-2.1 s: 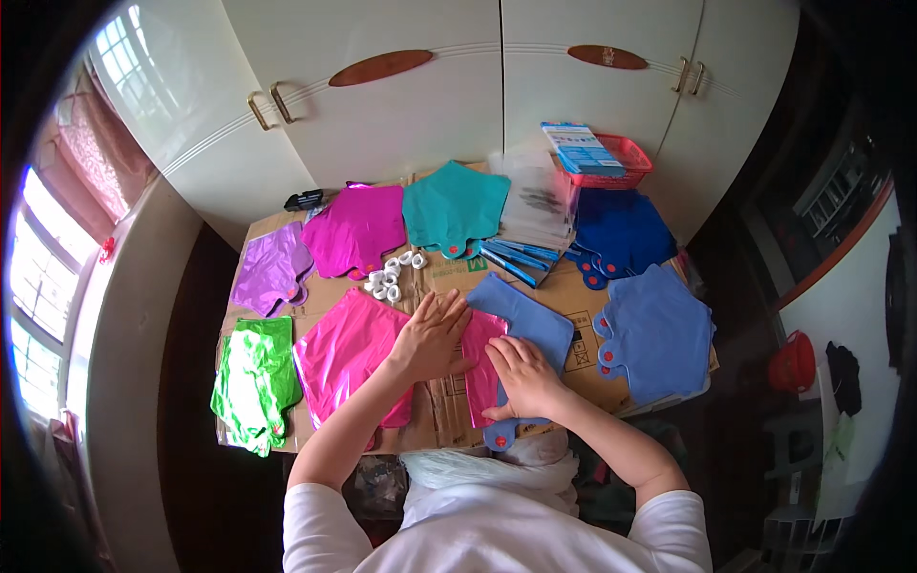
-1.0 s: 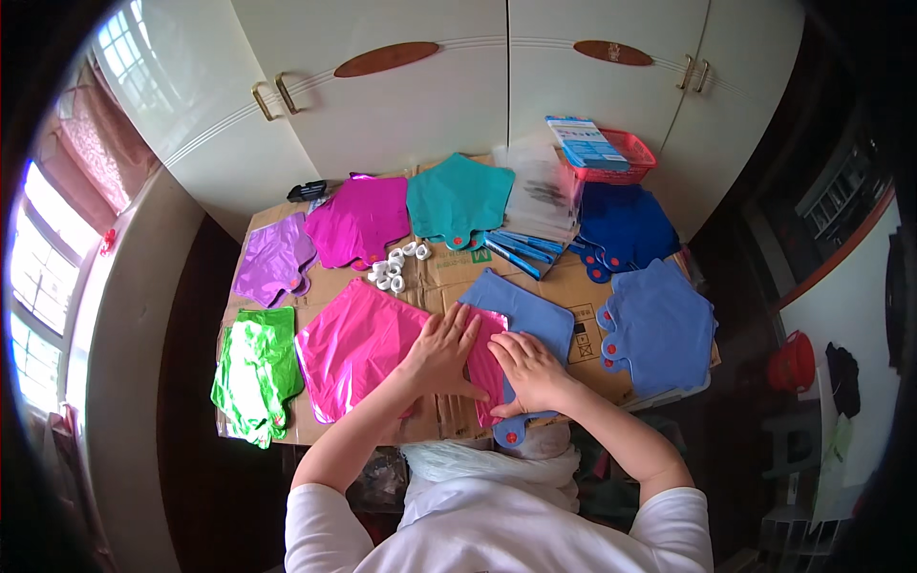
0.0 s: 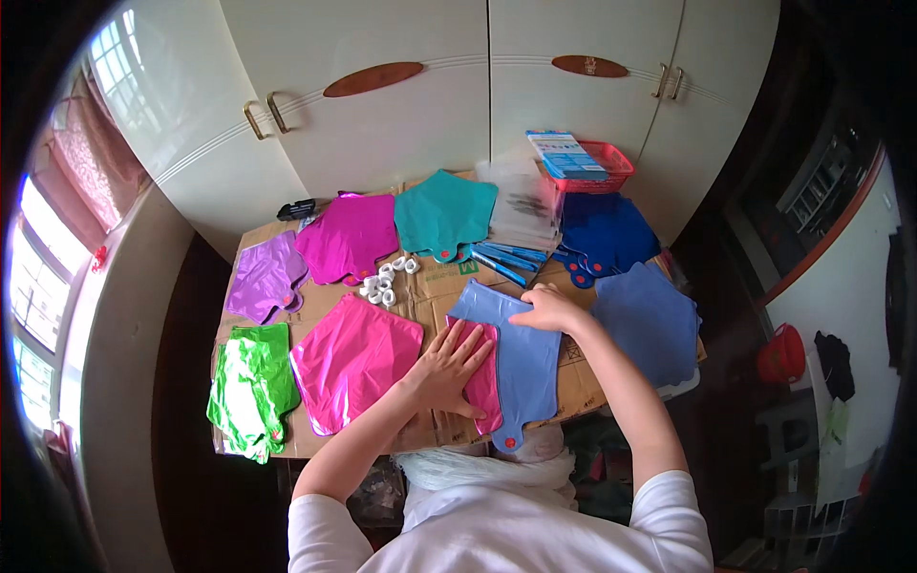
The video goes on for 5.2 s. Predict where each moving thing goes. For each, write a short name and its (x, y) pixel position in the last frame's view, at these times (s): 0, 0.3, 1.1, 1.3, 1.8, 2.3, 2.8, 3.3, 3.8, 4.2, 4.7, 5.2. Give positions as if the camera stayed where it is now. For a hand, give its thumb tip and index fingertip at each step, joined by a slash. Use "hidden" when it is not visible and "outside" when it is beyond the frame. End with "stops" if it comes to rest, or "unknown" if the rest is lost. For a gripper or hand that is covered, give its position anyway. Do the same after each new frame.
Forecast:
stack of pink and blue foil star balloons: (507, 358) (509, 360) (494, 358) (487, 354) (479, 354) (476, 352) (477, 351) (474, 330) (490, 354) (490, 354) (497, 363) (497, 363)
left hand: (482, 414)/(487, 339) (484, 414)/(486, 340) (487, 411)/(483, 333) (486, 410)/(480, 338) (486, 410)/(461, 359) (463, 340)/(456, 334) (462, 335)/(453, 331) (498, 363)/(504, 344) (494, 338)/(496, 307) (493, 333)/(488, 296) unknown
right hand: (513, 322)/(523, 297) (528, 326)/(531, 312) (525, 364)/(528, 333) (506, 375)/(503, 339) (494, 388)/(491, 359) (493, 388)/(488, 363) (492, 389)/(486, 367) (494, 391)/(487, 368) (492, 393)/(484, 367) (492, 398)/(485, 371) (504, 324)/(501, 322) (499, 326)/(500, 320)

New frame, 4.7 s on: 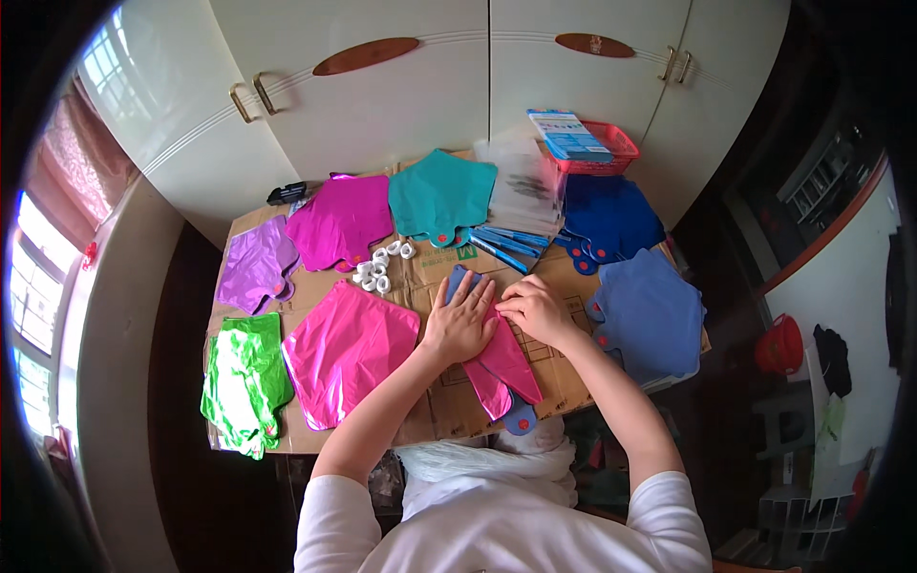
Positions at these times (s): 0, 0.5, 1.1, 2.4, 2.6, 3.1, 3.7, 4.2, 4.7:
stack of pink and blue foil star balloons: (497, 352) (497, 352) (496, 353) (492, 349) (489, 342) (482, 337) (474, 326) stops
right hand: (505, 312)/(502, 309) (500, 313)/(500, 308) (521, 368)/(513, 348) (496, 381)/(501, 377) (495, 378)/(496, 371) (493, 380)/(491, 366) (487, 367)/(483, 354) (486, 367)/(489, 340) (487, 367)/(490, 339)

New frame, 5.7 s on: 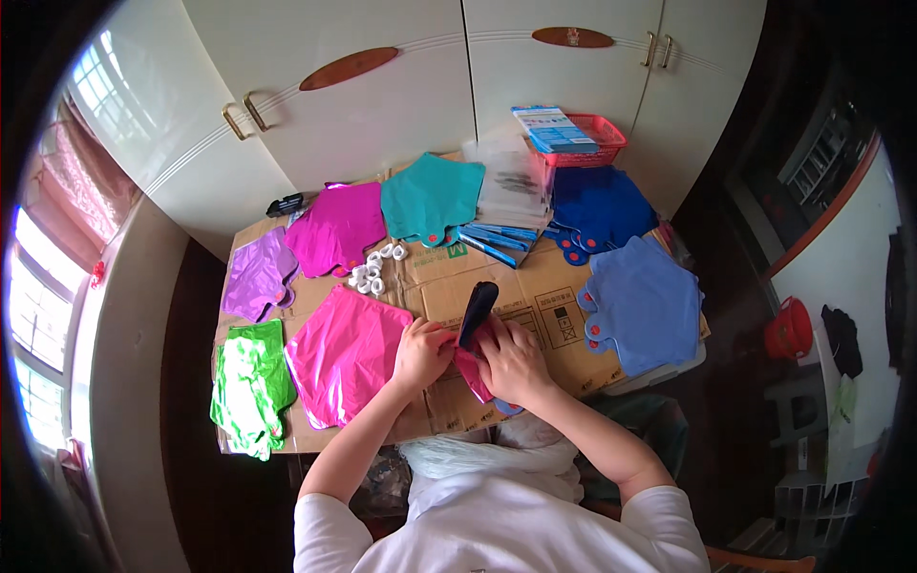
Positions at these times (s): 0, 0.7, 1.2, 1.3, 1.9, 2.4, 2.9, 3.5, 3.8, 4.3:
stack of pink and blue foil star balloons: (471, 341) (465, 330) (473, 350) (480, 351) (484, 351) (489, 358) (495, 359) (491, 375) (491, 375) (484, 367)
left hand: (449, 347)/(454, 338) (452, 342)/(443, 332) (451, 351)/(460, 335) (451, 353)/(462, 335) (447, 356)/(461, 332) (453, 362)/(459, 334) (455, 364)/(461, 334) (458, 367)/(462, 336) (458, 368)/(462, 338) (480, 422)/(474, 376)
right hand: (482, 357)/(481, 330) (482, 361)/(482, 332) (481, 358)/(484, 335) (483, 359)/(486, 339) (481, 362)/(486, 330) (487, 374)/(482, 338) (497, 321)/(488, 319) (475, 351)/(465, 317) (480, 362)/(469, 323) (480, 381)/(467, 323)

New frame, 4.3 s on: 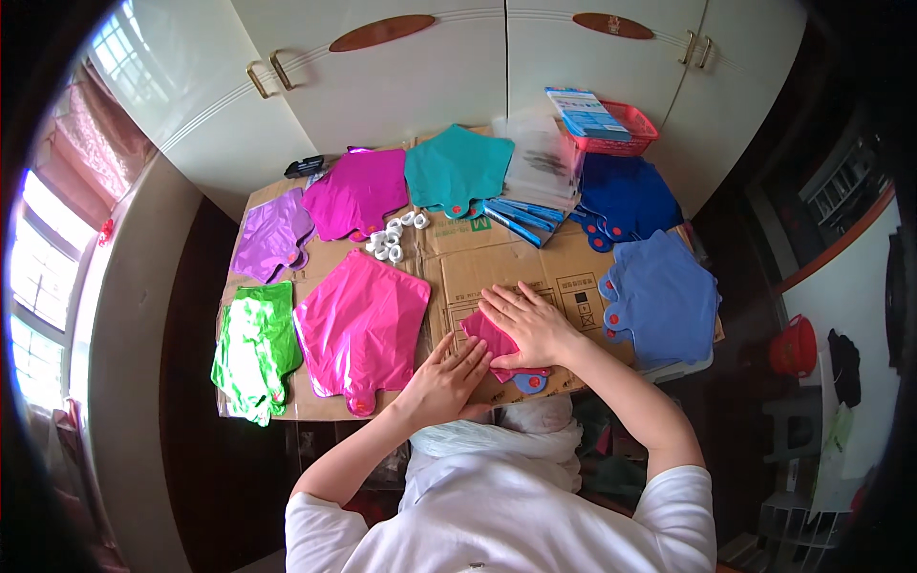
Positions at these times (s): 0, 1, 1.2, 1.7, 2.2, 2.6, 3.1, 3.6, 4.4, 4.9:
stack of pink and blue foil star balloons: (499, 345) (496, 334) (501, 327) (503, 322) (502, 323) (488, 305) (483, 286) (478, 287) stops
left hand: (489, 402)/(488, 354) (473, 360)/(485, 342) (471, 355)/(487, 339) (471, 348)/(487, 333) (476, 341)/(484, 327) (454, 285)/(453, 278) (464, 282)/(455, 270) (474, 301)/(448, 296) (470, 307)/(460, 293) (471, 304)/(470, 290)
right hand: (492, 360)/(485, 299) (490, 325)/(488, 284) (517, 317)/(505, 293) (554, 334)/(551, 327) (527, 335)/(526, 320) (514, 332)/(502, 321) (494, 334)/(501, 327) (488, 339)/(489, 307) stops

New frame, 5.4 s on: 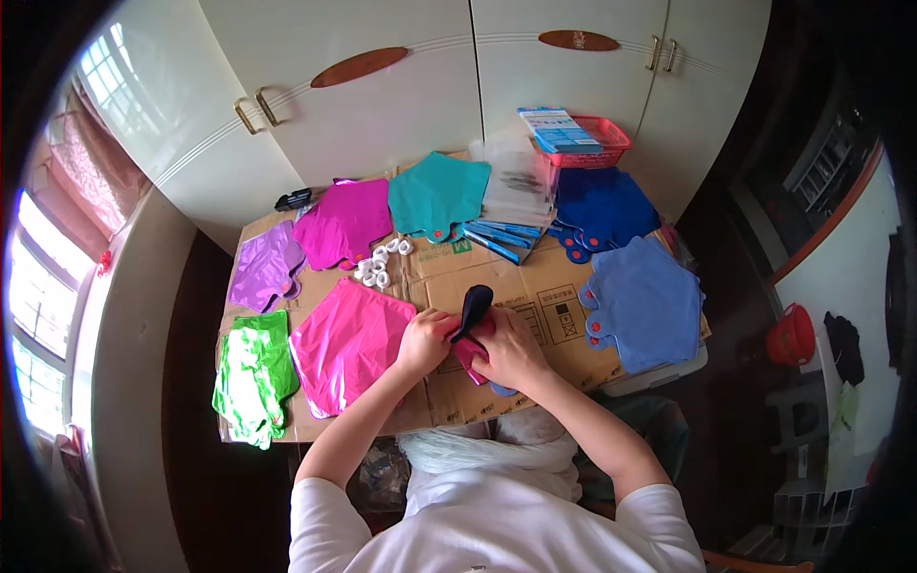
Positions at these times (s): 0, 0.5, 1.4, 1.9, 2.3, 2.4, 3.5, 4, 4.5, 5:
stack of pink and blue foil star balloons: (474, 329) (484, 338) (494, 351) (494, 366) (487, 365) (487, 365) (471, 368) (472, 367) (466, 362) (481, 338)
left hand: (451, 337)/(462, 321) (453, 341)/(464, 319) (456, 352)/(466, 325) (452, 356)/(466, 327) (461, 387)/(462, 340) (462, 396)/(465, 350) (435, 382)/(432, 374) (435, 372)/(437, 365) (431, 365)/(432, 361) (446, 333)/(441, 330)
right hand: (476, 353)/(470, 327) (478, 356)/(476, 328) (493, 316)/(482, 311) (474, 340)/(464, 307) (472, 361)/(468, 307) (472, 368)/(468, 308) (508, 362)/(490, 349) (499, 351)/(493, 342) (485, 358)/(489, 346) (490, 311)/(491, 313)

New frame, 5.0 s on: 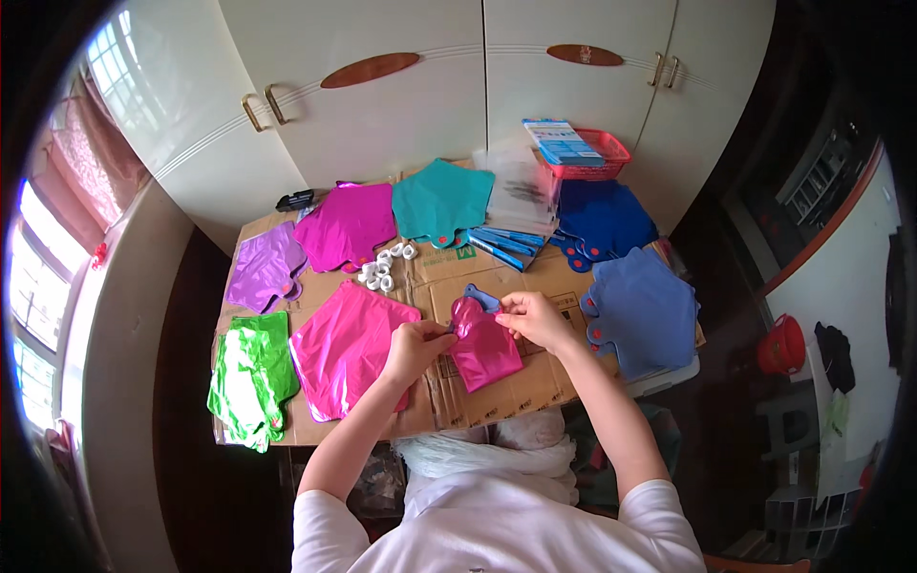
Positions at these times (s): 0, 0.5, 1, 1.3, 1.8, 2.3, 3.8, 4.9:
stack of pink and blue foil star balloons: (484, 344) (490, 346) (486, 357) (486, 358) (483, 359) (484, 361) (485, 377) (486, 393)
blue printed cardboard packaging card: (499, 251) (499, 251) (499, 251) (499, 251) (499, 251) (499, 251) (490, 286) (490, 278)
left hand: (450, 338)/(445, 335) (453, 342)/(450, 338) (461, 363)/(461, 358) (460, 366)/(460, 360) (456, 370)/(459, 360) (445, 372)/(456, 350) (451, 321)/(458, 314) (471, 320)/(475, 300)
right hand: (494, 317)/(495, 319) (506, 309)/(502, 308) (493, 322)/(479, 305) (495, 338)/(490, 328) (493, 342)/(492, 337) (497, 364)/(495, 343) (490, 421)/(488, 356) (493, 427)/(488, 377)

